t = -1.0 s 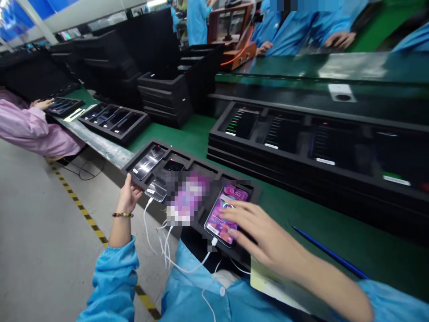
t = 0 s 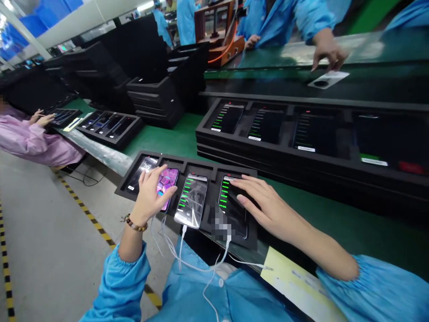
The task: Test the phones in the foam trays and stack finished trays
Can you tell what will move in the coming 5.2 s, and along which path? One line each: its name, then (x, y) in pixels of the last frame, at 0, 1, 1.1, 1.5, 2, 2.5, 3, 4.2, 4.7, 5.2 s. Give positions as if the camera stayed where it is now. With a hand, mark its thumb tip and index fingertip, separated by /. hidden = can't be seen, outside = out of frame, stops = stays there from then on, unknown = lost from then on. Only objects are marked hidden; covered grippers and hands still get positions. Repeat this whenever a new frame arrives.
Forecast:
yellow paper sheet: (298, 286) (340, 306) (341, 296) (333, 261) (329, 256) stops
left hand: (175, 186)/(169, 168) (187, 216)/(190, 198) (184, 209)/(188, 190) (169, 201)/(173, 186) (177, 206)/(171, 187) (201, 219)/(198, 190) (165, 203)/(161, 185) (162, 206)/(155, 184) (158, 207)/(152, 189) (163, 209)/(158, 192)
right hand: (239, 199)/(228, 185) (273, 300)/(272, 257) (273, 286)/(272, 250) (280, 253)/(275, 224) (237, 212)/(230, 194) (246, 213)/(233, 196) (249, 220)/(235, 206) (248, 212)/(235, 199) (260, 209)/(249, 198) (255, 209)/(246, 196)

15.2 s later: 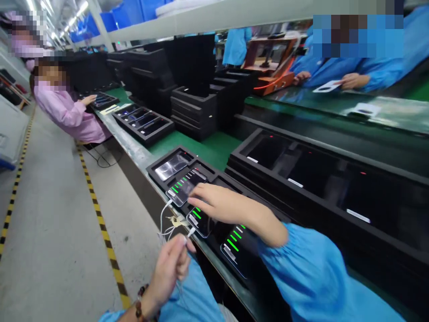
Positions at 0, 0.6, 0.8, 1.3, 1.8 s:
black smartphone with white label: (172, 165) (168, 174) (161, 178) (168, 180) (168, 179)
white charging cable: (182, 246) (134, 213) (142, 199) (149, 194) (144, 190)
left hand: (184, 237)/(192, 252) (132, 202)/(149, 206) (139, 191)/(155, 196) (154, 185)/(160, 194) (152, 180)/(152, 192)

